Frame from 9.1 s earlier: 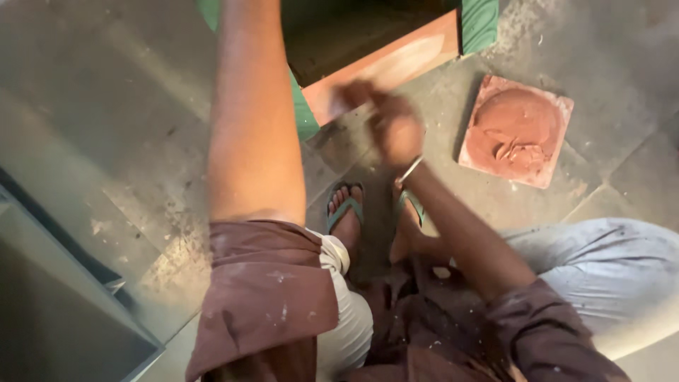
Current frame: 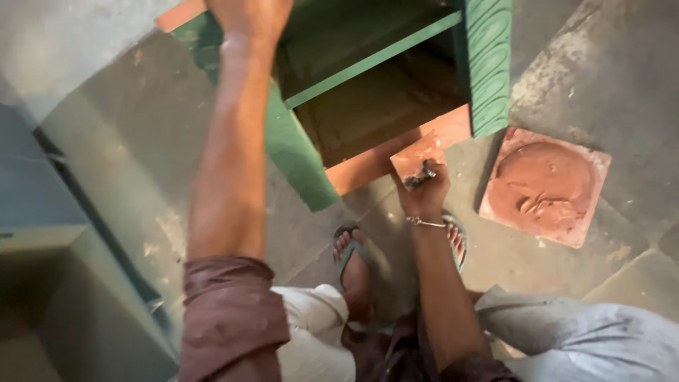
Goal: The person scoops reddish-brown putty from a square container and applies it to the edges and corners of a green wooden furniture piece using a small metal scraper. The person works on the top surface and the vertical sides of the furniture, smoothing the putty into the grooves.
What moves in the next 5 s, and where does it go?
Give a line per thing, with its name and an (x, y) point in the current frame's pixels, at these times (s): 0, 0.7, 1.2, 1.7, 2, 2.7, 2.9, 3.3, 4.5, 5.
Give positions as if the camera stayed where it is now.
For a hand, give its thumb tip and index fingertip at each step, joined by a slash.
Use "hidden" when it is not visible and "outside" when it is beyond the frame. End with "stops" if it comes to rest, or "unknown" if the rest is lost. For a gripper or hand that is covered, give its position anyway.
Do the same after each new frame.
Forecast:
putty-covered metal scraper: (418, 159) (393, 178) (405, 169) (345, 106) (329, 123) (286, 104) (283, 103) (286, 99) (354, 163) (285, 137)
right hand: (433, 165)/(429, 156) (408, 181)/(405, 182) (419, 163)/(406, 147) (369, 125)/(358, 110) (376, 98)/(336, 84) (337, 138)/(321, 126) (335, 137)/(316, 127) (341, 171)/(315, 157) (412, 112)/(335, 108) (355, 149)/(328, 121)

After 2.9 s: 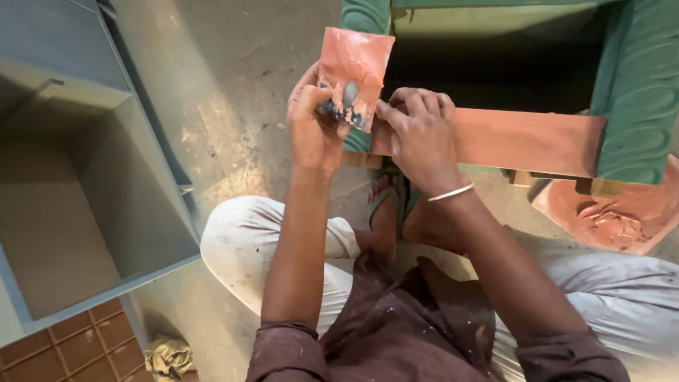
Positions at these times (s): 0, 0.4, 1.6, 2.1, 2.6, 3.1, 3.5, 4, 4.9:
putty-covered metal scraper: (353, 77) (358, 73) (409, 184) (343, 127) (343, 107) (350, 109) (352, 104) (360, 95) (418, 160)
left hand: (327, 88)/(342, 61) (330, 87)/(343, 55) (388, 171)/(418, 149) (318, 128)/(344, 89) (318, 112)/(339, 72) (325, 116)/(346, 76) (325, 113)/(347, 74) (334, 106)/(354, 68) (386, 144)/(411, 117)
right hand: (396, 126)/(378, 105) (388, 174)/(366, 148) (519, 209)/(434, 182) (417, 166)/(398, 115) (394, 186)/(373, 147) (375, 138)/(381, 98) (399, 123)/(387, 92) (386, 175)/(371, 150) (509, 144)/(465, 106)

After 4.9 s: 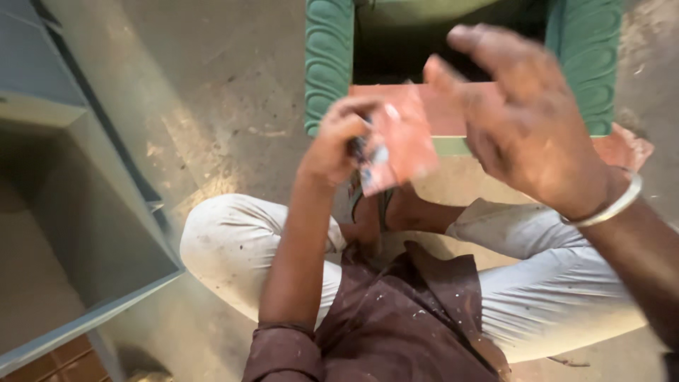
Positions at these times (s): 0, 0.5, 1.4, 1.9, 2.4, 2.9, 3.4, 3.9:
putty-covered metal scraper: (396, 140) (474, 151) (499, 48) (486, 50) (484, 54) (479, 51) (477, 56) (475, 56)
left hand: (364, 125)/(387, 97) (442, 127)/(473, 117) (450, 39)/(480, 17) (440, 38)/(471, 12) (443, 36)/(476, 14) (435, 39)/(468, 15) (433, 44)/(464, 19) (431, 42)/(462, 22)
right hand: (483, 116)/(444, 79) (543, 189)/(500, 145) (554, 118)/(555, 103) (532, 111)/(525, 89) (538, 106)/(550, 107) (543, 142)/(537, 102) (561, 122)/(543, 99) (528, 174)/(535, 128)

